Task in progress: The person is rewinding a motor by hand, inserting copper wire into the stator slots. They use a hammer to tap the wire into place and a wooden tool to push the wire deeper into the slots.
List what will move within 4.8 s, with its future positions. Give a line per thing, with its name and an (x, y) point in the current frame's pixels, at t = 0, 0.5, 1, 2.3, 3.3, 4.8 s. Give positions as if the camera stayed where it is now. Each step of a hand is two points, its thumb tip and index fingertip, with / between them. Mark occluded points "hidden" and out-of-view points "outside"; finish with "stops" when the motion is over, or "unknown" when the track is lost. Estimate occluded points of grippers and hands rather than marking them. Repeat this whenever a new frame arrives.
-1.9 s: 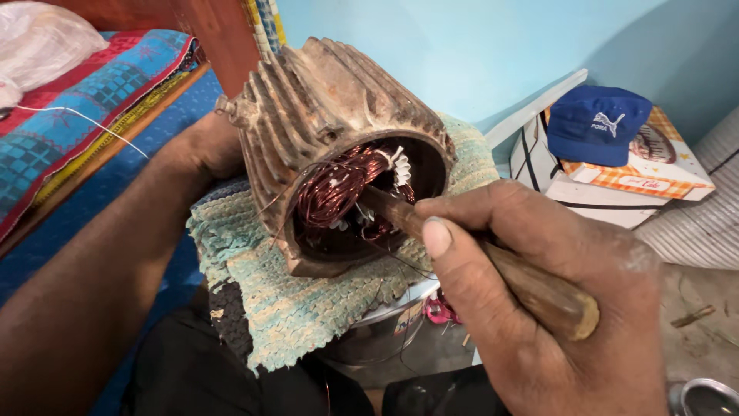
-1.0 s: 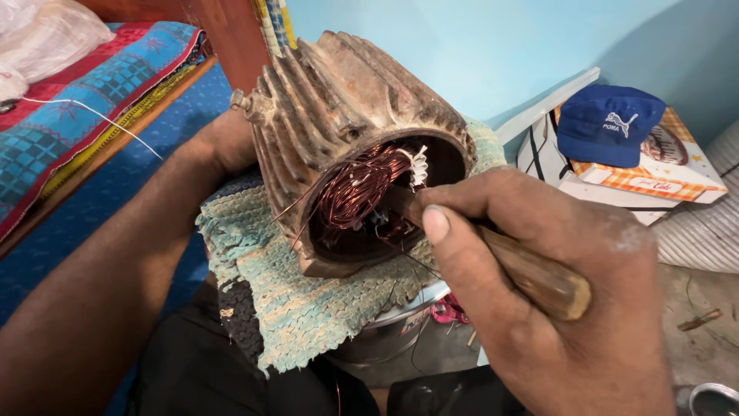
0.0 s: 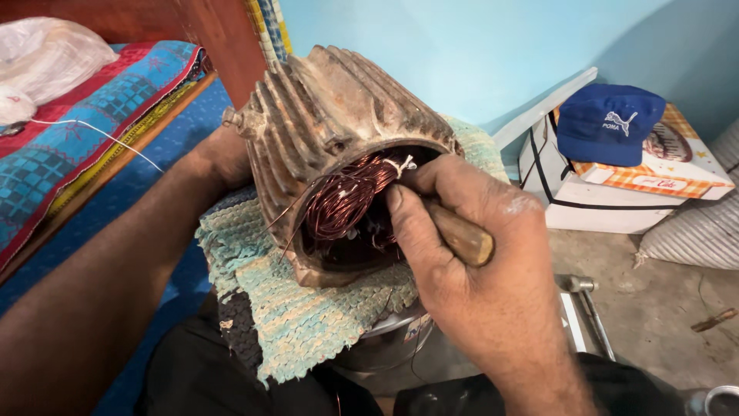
wooden stick tool: (441, 221) (448, 241) (441, 223) (454, 226) (518, 309) (427, 219)
right hand: (397, 204)/(400, 216) (416, 205)/(417, 203) (404, 187)/(396, 211) (406, 187)/(400, 210) (516, 282)/(499, 258) (387, 202)/(394, 216)

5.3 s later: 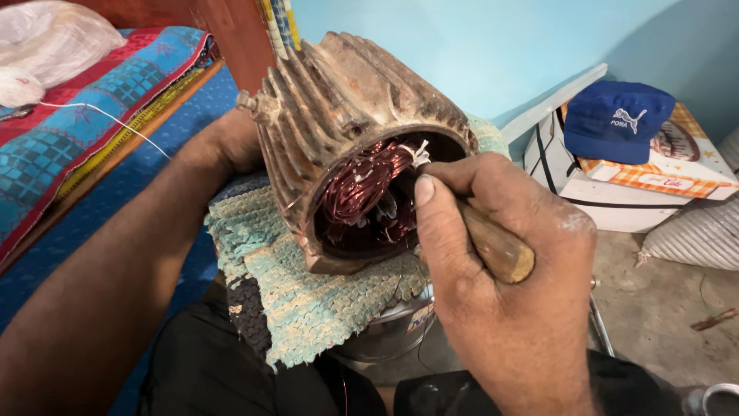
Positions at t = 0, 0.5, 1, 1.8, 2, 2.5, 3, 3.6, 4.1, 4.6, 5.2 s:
wooden stick tool: (471, 225) (447, 210) (470, 231) (524, 305) (526, 301) (547, 280) (529, 268) (530, 275) (486, 278) (461, 274) (456, 267)
left hand: (313, 121)/(327, 123) (316, 121)/(330, 124) (324, 129)/(338, 126) (312, 115)/(322, 107) (314, 116)/(329, 117) (317, 126)/(328, 114) (314, 126)/(324, 107) (298, 120)/(313, 118) (311, 123)/(317, 129) (315, 121)/(322, 125) (318, 120)/(332, 127)
right hand: (435, 188)/(430, 192) (409, 174)/(406, 193) (434, 203)/(425, 206) (524, 272)/(514, 246) (504, 254)/(495, 239) (512, 226)/(503, 216) (491, 222)/(481, 209) (492, 227)/(485, 212) (448, 243)/(443, 230) (416, 237)/(418, 227) (409, 228)/(411, 225)

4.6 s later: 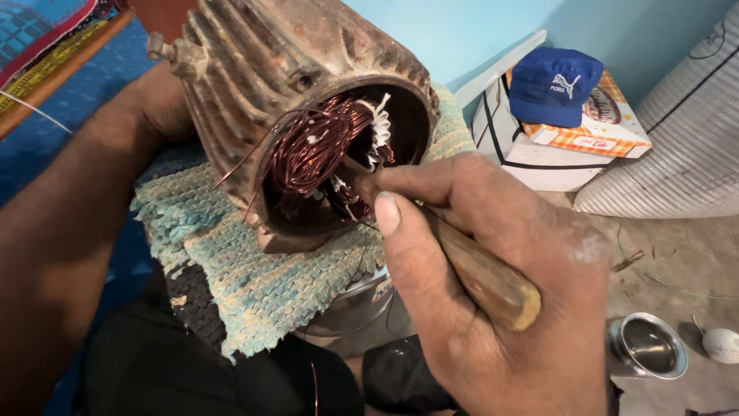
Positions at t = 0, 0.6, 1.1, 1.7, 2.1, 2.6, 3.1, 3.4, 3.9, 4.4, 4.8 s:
wooden stick tool: (439, 237) (432, 231) (481, 226) (521, 228) (515, 263) (440, 286) (405, 228) (412, 219) (396, 202) (444, 334) (463, 312)
finned motor stator with copper windings: (304, 116) (311, 120) (309, 116) (311, 121) (337, 118) stops
left hand: (260, 84)/(268, 89) (264, 82)/(280, 91) (261, 81)/(277, 90) (257, 93)/(270, 93) (290, 83)/(300, 100) (282, 79)/(291, 95) (285, 83)/(298, 98) (287, 79)/(303, 90) (290, 85)/(307, 92) (289, 88)/(309, 89) (285, 86)/(300, 90)
right hand: (391, 201)/(391, 192) (381, 193)/(382, 190) (453, 186)/(447, 180) (635, 222)/(575, 220) (592, 285)/(564, 275) (394, 239)/(397, 221) (353, 171)/(344, 175) (360, 161)/(348, 169) (353, 174)/(347, 188) (441, 363)/(432, 299) (495, 322)/(509, 281)

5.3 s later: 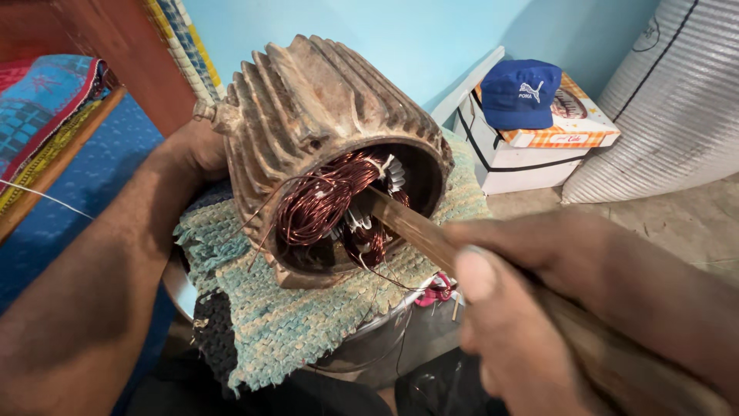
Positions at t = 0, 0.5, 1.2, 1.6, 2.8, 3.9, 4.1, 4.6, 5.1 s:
wooden stick tool: (520, 295) (440, 254) (481, 245) (472, 243) (434, 254) (421, 252) (425, 248) (443, 247) (471, 245)
left hand: (288, 130)/(301, 120) (281, 130)/(295, 136) (285, 128)/(295, 121) (289, 128)/(298, 117) (291, 127)/(302, 128) (288, 117)/(298, 123) (286, 115)/(298, 125) (292, 126)/(303, 113) (287, 128)/(301, 121)
right hand: (486, 262)/(471, 240) (399, 222)/(396, 212) (436, 208)/(431, 207) (431, 206)/(426, 204) (391, 221)/(390, 214) (370, 218)/(375, 209) (369, 216)/(377, 208) (393, 213)/(395, 203) (425, 205)/(420, 195)

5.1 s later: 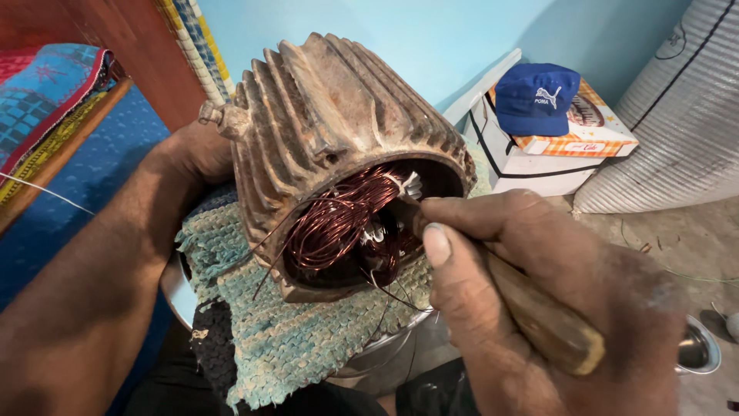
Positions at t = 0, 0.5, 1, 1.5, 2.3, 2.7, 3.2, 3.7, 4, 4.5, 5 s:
wooden stick tool: (494, 277) (496, 280) (459, 257) (449, 260) (540, 332) (438, 256) (516, 377) outside (440, 370) (429, 327) (427, 324)
left hand: (295, 129)/(309, 122) (299, 122)/(310, 122) (293, 131)/(301, 139) (298, 117)/(310, 127) (298, 125)/(311, 128) (297, 121)/(310, 130) (297, 129)/(310, 133) (296, 120)/(320, 123) (291, 113)/(319, 122) (293, 116)/(309, 126) (294, 121)/(311, 127)
right hand: (445, 230)/(438, 217) (443, 230)/(440, 217) (407, 220)/(409, 225) (396, 225)/(393, 242) (480, 273)/(462, 249) (397, 219)/(391, 223) (520, 365)/(499, 335) (600, 403)/(588, 333) (373, 317)/(388, 267) (350, 275)/(370, 264) (352, 278)/(367, 261)

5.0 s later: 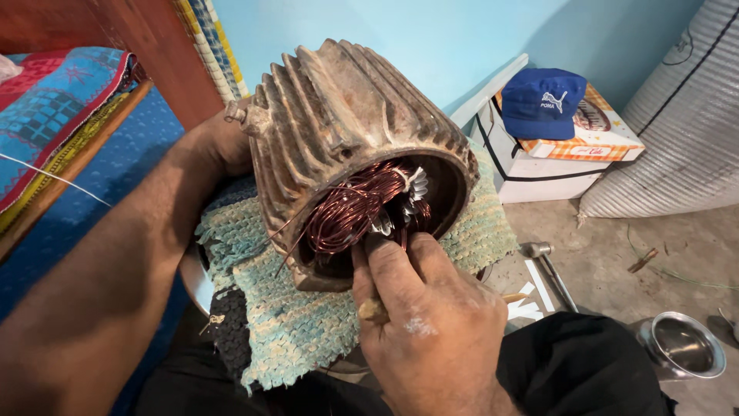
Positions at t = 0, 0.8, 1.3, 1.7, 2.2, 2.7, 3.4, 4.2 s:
wooden stick tool: (430, 306) (496, 332) (583, 284) (493, 241) (529, 281) (549, 303) (545, 252) (522, 368)
left hand: (307, 120)/(322, 126) (305, 132)/(322, 137) (305, 132)/(316, 138) (297, 134)/(316, 136) (306, 134)/(323, 136) (308, 129)/(323, 129) (307, 132)/(322, 131) (309, 114)/(330, 118)
right hand: (360, 263)/(375, 248) (418, 286)/(449, 211) (537, 233)/(524, 205) (464, 193)/(446, 195) (477, 242)/(463, 243) (583, 318)/(544, 245) (516, 221)/(482, 226) (510, 329)/(478, 280)

